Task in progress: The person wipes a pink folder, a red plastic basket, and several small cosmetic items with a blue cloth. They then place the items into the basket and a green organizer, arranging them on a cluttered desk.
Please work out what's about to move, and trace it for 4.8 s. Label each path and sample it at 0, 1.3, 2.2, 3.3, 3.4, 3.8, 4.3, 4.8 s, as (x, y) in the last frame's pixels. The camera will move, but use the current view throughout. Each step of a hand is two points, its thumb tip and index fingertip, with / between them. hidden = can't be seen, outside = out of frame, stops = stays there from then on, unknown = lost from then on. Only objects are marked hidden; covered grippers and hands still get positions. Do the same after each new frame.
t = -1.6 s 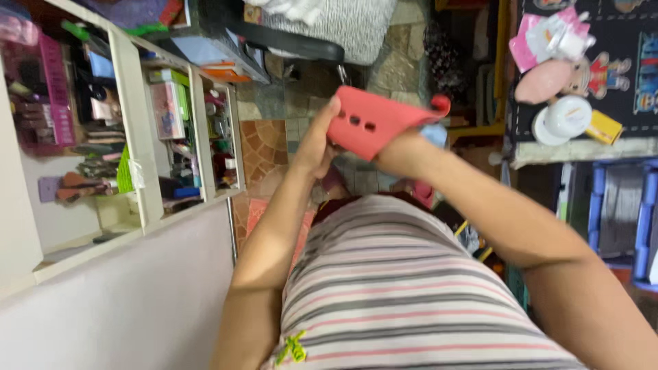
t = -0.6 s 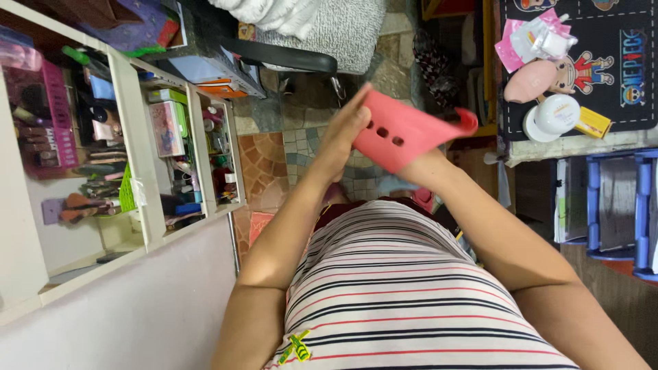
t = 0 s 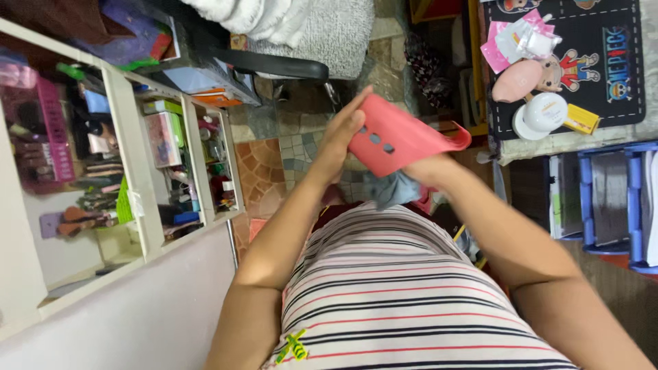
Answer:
red plastic basket: (397, 136) (378, 120) (377, 123) (388, 111) (382, 107) (380, 104) (380, 103) (342, 66)
blue cloth: (395, 189) (396, 184) (392, 195) (384, 179) (380, 182) (382, 177) (386, 180) (385, 79)
left hand: (358, 115)/(370, 91) (339, 109)/(346, 77) (357, 96)/(369, 84) (323, 81)/(353, 74) (332, 86)/(357, 75) (330, 77)/(354, 67) (341, 90)/(340, 64) (346, 106)/(326, 81)
right hand: (382, 151)/(377, 135) (379, 158)/(364, 123) (370, 167)/(356, 155) (382, 130)/(375, 120) (369, 150)/(355, 126) (358, 134)/(346, 107) (368, 155)/(355, 110) (359, 118)/(366, 82)

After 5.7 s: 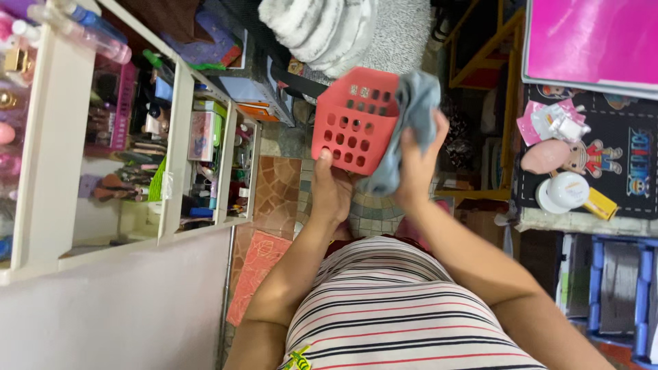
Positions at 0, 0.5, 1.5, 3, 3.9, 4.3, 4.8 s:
red plastic basket: (357, 121) (353, 165) (341, 246) (327, 198) (316, 205) (333, 230) (331, 217)
blue cloth: (409, 123) (401, 151) (396, 229) (364, 216) (354, 238) (395, 241) (389, 213)
left hand: (324, 152)/(340, 136) (373, 211)/(306, 167) (357, 317)/(282, 244) (348, 236)/(311, 213) (338, 254)/(304, 223) (330, 291)/(295, 228) (322, 274)/(298, 212)
right hand: (401, 135)/(426, 114) (396, 174)/(410, 138) (355, 204)/(331, 202) (356, 233)/(368, 202) (352, 254)/(360, 235) (363, 217)/(343, 205) (370, 186)/(350, 181)

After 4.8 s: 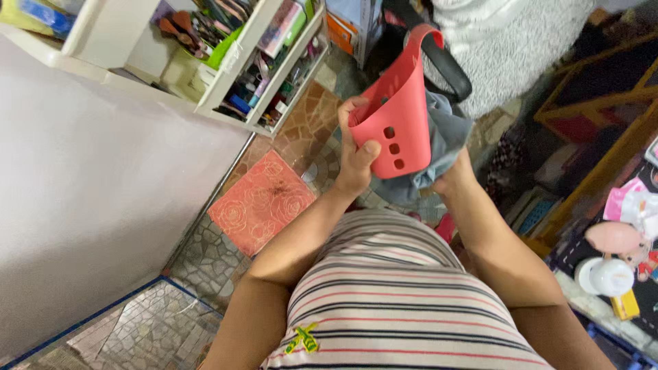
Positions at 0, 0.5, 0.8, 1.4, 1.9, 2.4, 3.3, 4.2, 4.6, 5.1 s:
red plastic basket: (396, 115) (475, 129) (521, 127) (647, 94) outside outside outside stops
blue cloth: (442, 144) (444, 196) (513, 196) (578, 180) (641, 173) (649, 171) (640, 190) outside (640, 153) (635, 148)
small yellow box: (625, 305) (625, 305) (625, 305) (625, 305) (625, 305) (625, 305) outside outside outside outside
left hand: (379, 151)/(366, 103) (447, 189)/(432, 122) (482, 183)/(478, 116) (577, 149)/(606, 70) outside outside (636, 145)/(651, 137) (656, 157)/outside (635, 121)/(643, 118) (651, 125)/outside
right hand: (434, 109)/(415, 103) (461, 111)/(448, 98) (517, 149)/(508, 131) (602, 168)/(607, 163) outside outside outside outside (638, 155)/outside outside

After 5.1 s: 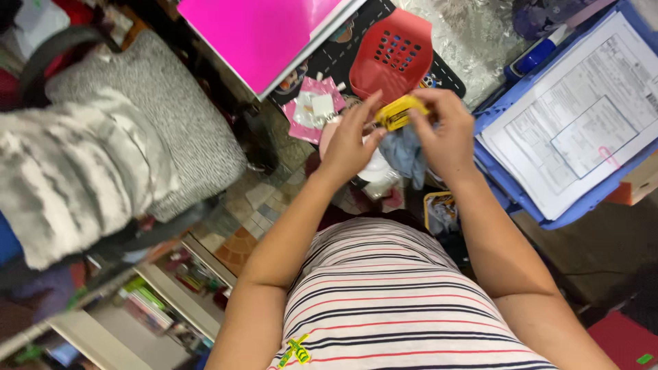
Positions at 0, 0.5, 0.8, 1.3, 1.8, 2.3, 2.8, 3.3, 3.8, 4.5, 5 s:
small yellow box: (400, 112) (377, 76) (373, 87) (373, 84) (387, 82) stops
round white compact: (374, 159) (367, 123) (363, 101) (355, 64) (391, 86) (390, 86) (390, 86) (389, 86) (389, 84) (393, 84) (395, 91)
round white compact: (374, 172) (374, 172) (374, 172) (374, 172) (374, 172) (365, 157) (374, 149) (394, 72) (394, 75) (399, 75) (400, 83)
pink oval case: (329, 139) (329, 139) (329, 139) (329, 139) (329, 139) (329, 139) (329, 139) (329, 139) (329, 139) (332, 137) (408, 128)
left hand: (383, 136)/(381, 100) (362, 175)/(383, 132) (360, 174)/(385, 128) (357, 100)/(366, 69) (387, 98)/(393, 88) (369, 116)/(390, 84) (370, 111)/(391, 85) (373, 107)/(384, 90) (371, 109)/(389, 77) (375, 108)/(395, 71) (377, 96)/(397, 71)
right hand: (414, 111)/(417, 96) (390, 92)/(396, 84) (392, 105)/(390, 101) (389, 109)/(387, 102) (390, 118)/(390, 106) (366, 174)/(368, 145) (374, 163)/(383, 146) (402, 86)/(413, 75) (404, 97)/(406, 82) (324, 156)/(349, 121) (398, 141)/(426, 119)

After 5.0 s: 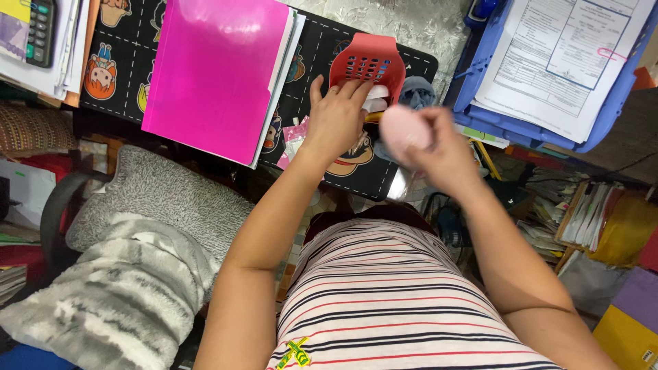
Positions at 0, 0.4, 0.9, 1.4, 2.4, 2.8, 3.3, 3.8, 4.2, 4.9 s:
pink oval case: (405, 135) (402, 85) (404, 81) (402, 79) (358, 104) (355, 101) (359, 95) stops
bunch of pink and white sachets: (294, 143) (294, 143) (294, 143) (294, 143) (294, 143) (294, 143) (303, 159) (303, 152) (345, 123) (347, 88)
left hand: (359, 112)/(368, 81) (357, 104)/(366, 80) (366, 95)/(357, 81) (363, 104)/(360, 82) (349, 134)/(344, 105) (329, 141)/(331, 110) (314, 162)/(284, 140) (313, 159)/(303, 150) (354, 134)/(346, 123) (353, 129)/(342, 82)
right hand: (401, 149)/(418, 115) (405, 101)/(415, 68) (402, 99)/(417, 70) (399, 89)/(414, 58) (357, 107)/(354, 83) (364, 123)/(367, 99) (323, 168)/(322, 148) (321, 167)/(325, 150) (352, 145)/(369, 107) (356, 105)/(361, 81)

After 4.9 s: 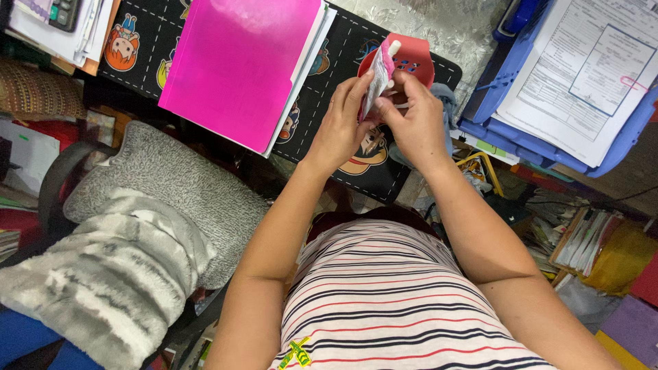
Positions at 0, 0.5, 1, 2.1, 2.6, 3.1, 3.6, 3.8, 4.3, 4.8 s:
red plastic basket: (401, 70) (401, 70) (401, 70) (401, 70) (401, 70) (401, 78) (373, 114) (360, 142) (372, 135) (385, 140)
blue cloth: (443, 111) (443, 111) (443, 111) (443, 111) (443, 111) (443, 111) (443, 111) (443, 111) (477, 154) (444, 224)
left hand: (372, 124)/(368, 74) (364, 113)/(365, 77) (368, 115)/(367, 62) (373, 111)/(375, 51) (364, 118)/(360, 75) (361, 113)/(358, 85) (357, 156)/(338, 131) (373, 184)/(325, 155) (389, 171)/(336, 162) (405, 161)/(346, 159)
right hand: (379, 100)/(387, 76) (376, 102)/(387, 73) (375, 104)/(387, 64) (386, 154)/(377, 144) (388, 110)/(394, 103) (418, 109)/(432, 89) (406, 124)/(405, 101) (394, 130)/(383, 110) (449, 178)/(449, 136) (439, 222)/(413, 215)

